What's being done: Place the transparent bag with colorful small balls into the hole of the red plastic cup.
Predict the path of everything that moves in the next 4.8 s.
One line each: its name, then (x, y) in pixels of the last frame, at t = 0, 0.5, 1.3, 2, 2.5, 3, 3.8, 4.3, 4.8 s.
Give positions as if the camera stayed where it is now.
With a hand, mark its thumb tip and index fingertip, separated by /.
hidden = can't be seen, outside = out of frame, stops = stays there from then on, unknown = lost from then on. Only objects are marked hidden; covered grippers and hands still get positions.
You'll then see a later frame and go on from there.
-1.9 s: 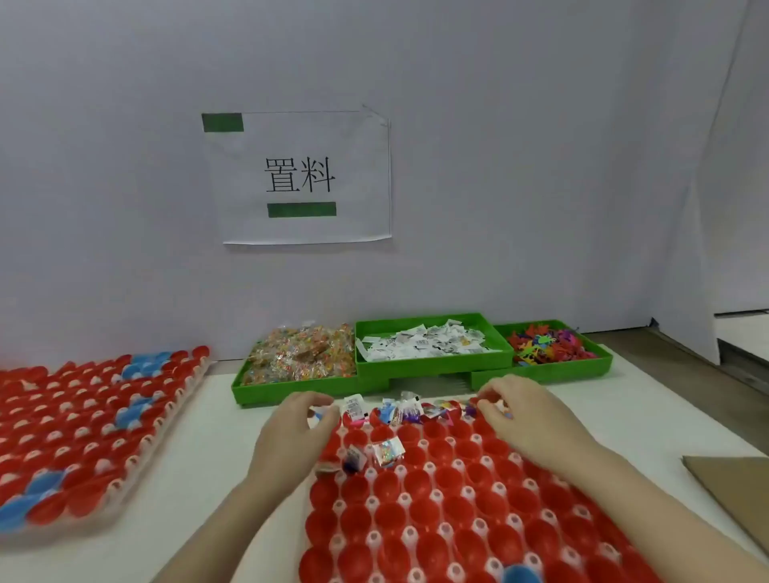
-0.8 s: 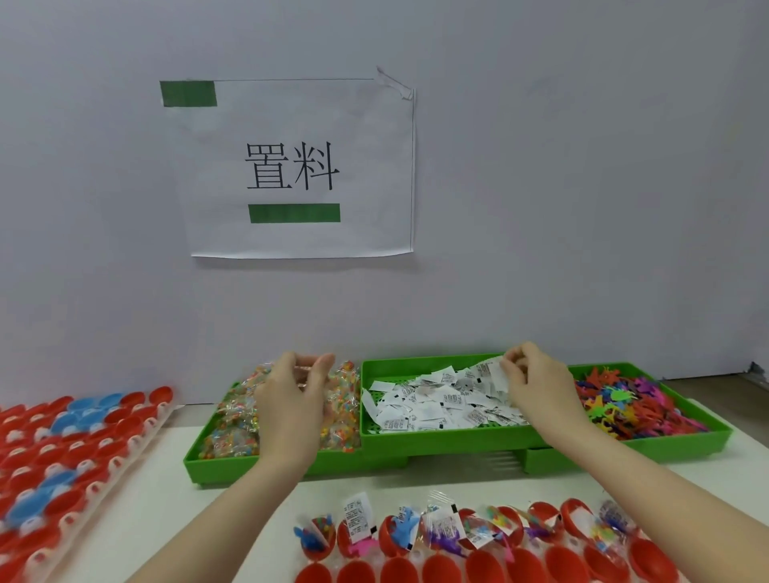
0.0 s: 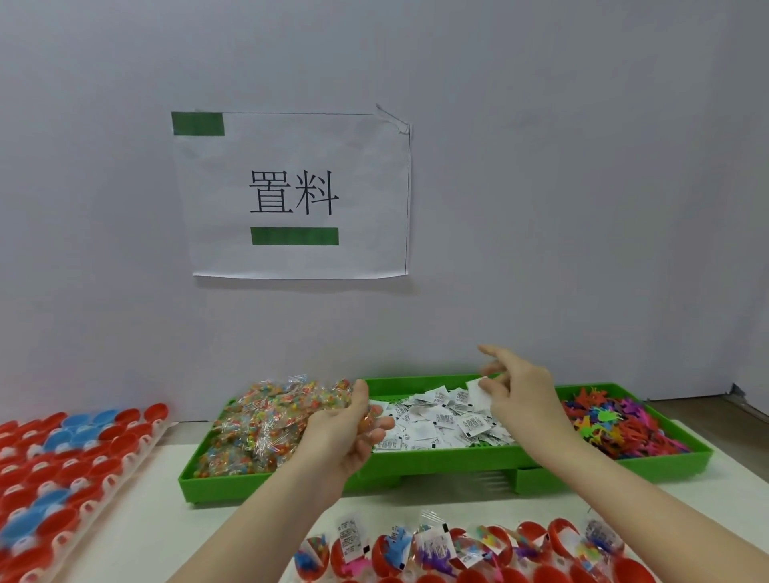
white label paper: (479, 393) (441, 398) (426, 431) (407, 437) (399, 429) (422, 406) (503, 497) (464, 516) (446, 582)
yellow plastic toy: hidden hidden hidden hidden hidden (519, 388) outside outside outside
left hand: (370, 380)/(382, 413) (459, 395)/(480, 416) (436, 403)/(445, 416) (412, 418)/(411, 428) (405, 414)/(411, 431) (426, 399)/(436, 396) (542, 530)/outside outside/(467, 503) outside
right hand: (481, 379)/(475, 339) (437, 399)/(441, 354) (578, 443)/(582, 440) (592, 415)/(598, 424) (610, 394)/(608, 394) (530, 385)/(493, 385) (537, 559)/(527, 571) outside outside

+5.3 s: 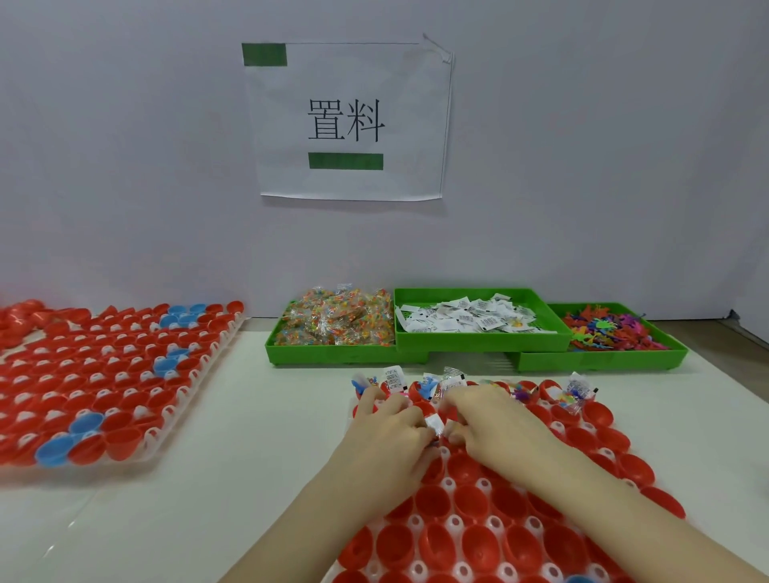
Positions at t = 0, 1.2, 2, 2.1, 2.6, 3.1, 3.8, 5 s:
clear bag of colorful balls: hidden hidden (332, 308) (334, 309) (356, 297) (389, 301) (475, 309) hidden
white label paper: hidden hidden hidden hidden (493, 322) (497, 290) (481, 303) (546, 323)
red-orange plastic toy: hidden hidden (580, 301) (581, 301) (555, 296) (526, 291) (543, 293) (565, 320)
left hand: (444, 483)/(427, 484) (353, 319)/(337, 325) (338, 303)/(338, 299) (329, 303)/(339, 300) (366, 292)/(369, 284) (397, 294)/(400, 291) (493, 306)/(501, 291) (544, 334)/(546, 315)
right hand: (448, 421)/(438, 409) (571, 336)/(578, 322) (583, 298)/(570, 294) (586, 302)/(575, 297) (481, 327)/(504, 335) (495, 285)/(502, 297) (484, 308)/(491, 301) (575, 341)/(542, 279)

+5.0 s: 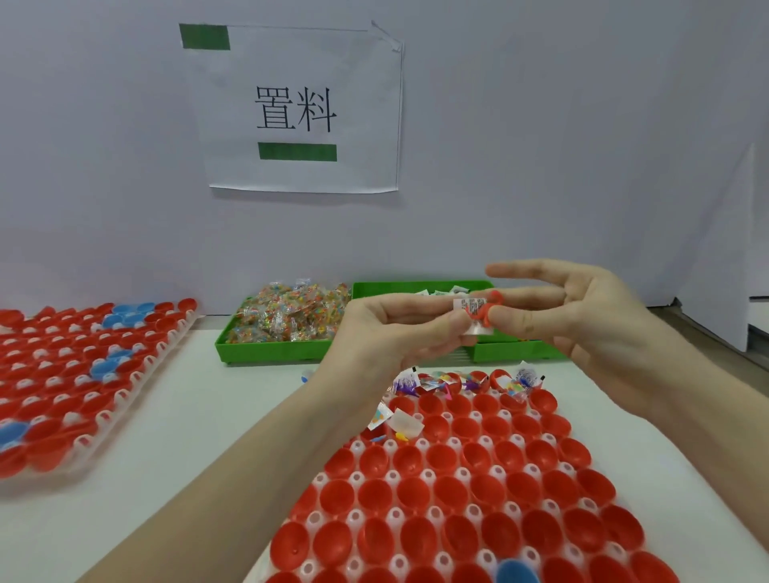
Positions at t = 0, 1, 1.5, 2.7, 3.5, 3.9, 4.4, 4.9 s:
white label paper: (471, 313) (438, 423) stops
red-orange plastic toy: (489, 309) (438, 426) stops
dark blue plastic dinosaur: hidden hidden hidden hidden hidden hidden (472, 278) (449, 292)
white label paper: hidden hidden hidden hidden hidden (449, 309) (452, 283) (417, 273)
clear bag of colorful balls: hidden hidden hidden hidden (279, 305) (274, 304) (266, 299) (385, 286)
left hand: (468, 324)/(475, 305) (424, 414)/(410, 411) (422, 398)/(413, 380) (284, 290)/(276, 306) (271, 314)/(280, 306) (267, 300)/(272, 296) (261, 294)/(273, 313) (398, 286)/(399, 279)
right hand: (495, 330)/(473, 269) (426, 424)/(419, 413) (426, 436)/(419, 397) (537, 319)/(540, 321) (424, 321)/(445, 312) (437, 308)/(451, 308) (450, 267)/(457, 277) (416, 261)/(415, 275)

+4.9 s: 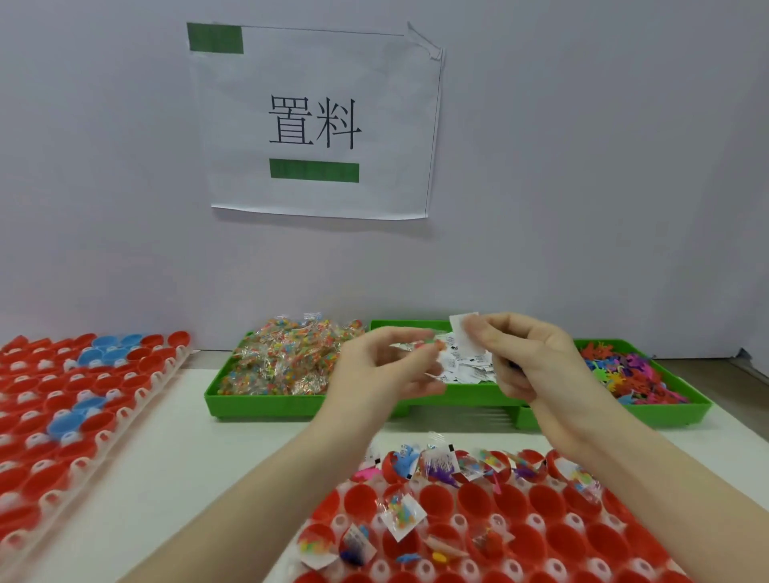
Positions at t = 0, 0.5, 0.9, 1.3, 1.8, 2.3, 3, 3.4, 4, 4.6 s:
dark blue plastic dinosaur: (512, 362) (570, 385) (603, 364) (566, 407) (516, 458) (523, 528) (514, 533) (512, 531) (530, 541) (530, 541)
white label paper: (466, 332) (491, 362) (514, 379) (552, 396) (521, 468) hidden hidden hidden (533, 531) (533, 531)
clear bag of colorful balls: (422, 345) (511, 360) (536, 379) (542, 398) (508, 467) (511, 489) (516, 518) (514, 514) (521, 517) (521, 517)
left hand: (439, 346)/(440, 337) (510, 373)/(514, 347) (533, 395)/(539, 371) (560, 415)/(587, 395) (490, 455)/(478, 405) (514, 538)/(497, 514) outside (527, 531)/(514, 504) (439, 397)/(417, 405) (317, 358)/(298, 361)
right hand: (467, 318)/(462, 334) (538, 322)/(511, 333) (589, 379)/(577, 342) (564, 407)/(563, 376) (513, 466)/(507, 445) (524, 526)/(488, 494) (501, 522)/(491, 515) (506, 511)/(488, 490) (518, 479)/(524, 458) (579, 385)/(572, 370)

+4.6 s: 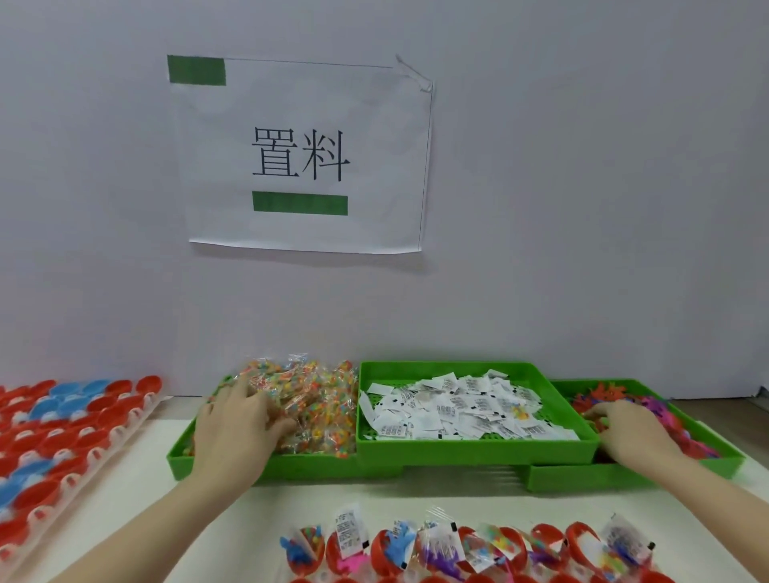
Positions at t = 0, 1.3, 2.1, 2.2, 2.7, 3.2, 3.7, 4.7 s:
white label paper: hidden hidden hidden hidden hidden (506, 407) (521, 379) (604, 548)
clear bag of colorful balls: hidden (294, 401) (308, 406) (309, 408) (311, 414) (306, 416) (320, 408) (606, 576)
left hand: (301, 408)/(279, 411) (297, 401)/(298, 395) (322, 403)/(330, 403) (324, 406)/(330, 406) (327, 410)/(332, 407) (324, 411)/(329, 410) (333, 400)/(342, 394) (634, 554)/(632, 518)
right hand: (592, 433)/(582, 415) (515, 385)/(523, 391) (484, 418)/(502, 404) (484, 417)/(499, 402) (502, 390)/(513, 399) (492, 407)/(514, 407) (505, 355)/(514, 373) (677, 541)/(635, 439)

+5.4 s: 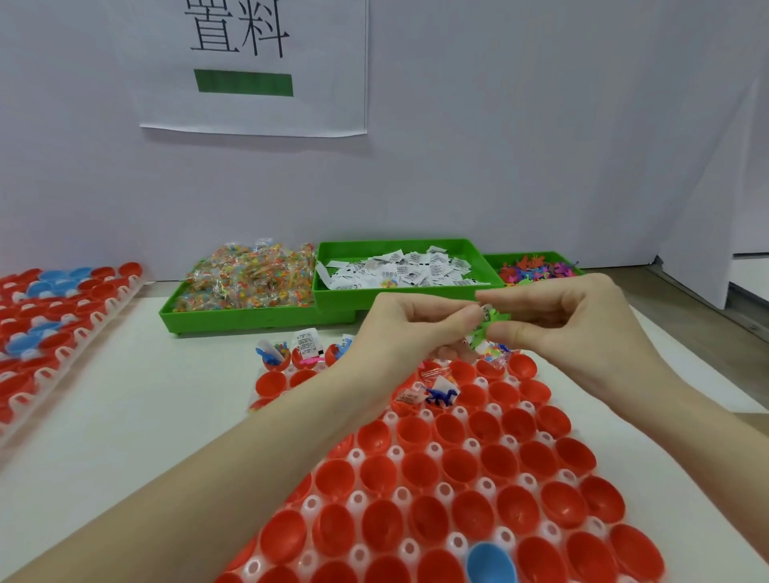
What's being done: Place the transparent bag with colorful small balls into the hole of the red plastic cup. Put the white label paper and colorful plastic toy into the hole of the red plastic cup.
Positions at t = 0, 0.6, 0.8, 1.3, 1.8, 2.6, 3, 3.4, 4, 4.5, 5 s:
green plastic toy: (483, 326) (484, 380) (475, 386) (478, 395) stops
white label paper: (479, 325) (475, 387) (473, 382) (480, 389) stops
clear bag of colorful balls: hidden hidden hidden hidden (220, 290) (210, 270) (219, 286) (217, 328) (218, 351) (218, 351) (222, 288)
white label paper: hidden hidden hidden hidden hidden hidden hidden (469, 279) (472, 245) (471, 247) (459, 251)
orange-yellow plastic toy: hidden hidden hidden hidden hidden (515, 254) (504, 239) hidden hidden hidden hidden
left hand: (481, 313)/(492, 309) (442, 353)/(442, 347) (449, 354)/(448, 353) (231, 252)/(225, 258) (236, 288)/(227, 298) (211, 255)/(203, 277) (237, 279)/(220, 285) (235, 275)/(216, 282) (202, 265)/(218, 263) (237, 339)/(207, 340) (230, 278)/(219, 309)
right hand: (470, 330)/(470, 293) (465, 381)/(457, 369) (456, 388)/(440, 373) (511, 263)/(512, 269) (507, 290)/(513, 287) (520, 257)/(520, 264) (485, 235)/(493, 251) (449, 287)/(472, 278) (460, 241)/(465, 254) (457, 252)/(462, 251) (453, 248)/(455, 256)

